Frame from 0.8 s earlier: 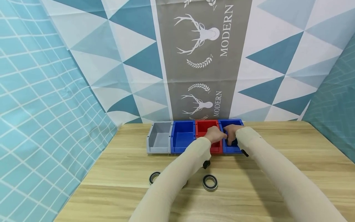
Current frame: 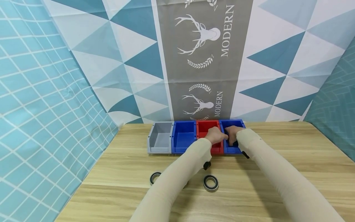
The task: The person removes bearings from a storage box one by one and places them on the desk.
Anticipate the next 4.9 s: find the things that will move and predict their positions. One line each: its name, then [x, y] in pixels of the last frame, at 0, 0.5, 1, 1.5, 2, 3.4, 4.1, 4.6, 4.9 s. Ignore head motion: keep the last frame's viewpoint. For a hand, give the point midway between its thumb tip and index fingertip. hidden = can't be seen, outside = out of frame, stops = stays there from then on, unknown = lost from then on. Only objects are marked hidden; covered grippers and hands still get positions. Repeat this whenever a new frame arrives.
black and silver ring bearing: [235, 143] [235, 141] [233, 137] [233, 138] [236, 142] [236, 143] [237, 151] [237, 156] [237, 160]
right hand: [227, 141] [226, 139] [229, 140] [232, 142] [234, 145] [234, 148] [235, 155] [233, 162] [233, 166]

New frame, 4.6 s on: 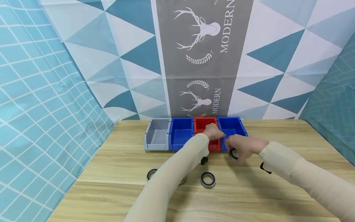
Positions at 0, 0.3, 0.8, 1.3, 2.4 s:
black and silver ring bearing: [235, 154] [235, 157] [235, 160] [236, 165] [238, 178]
right hand: [231, 159] [231, 164] [232, 167] [233, 173] [237, 185]

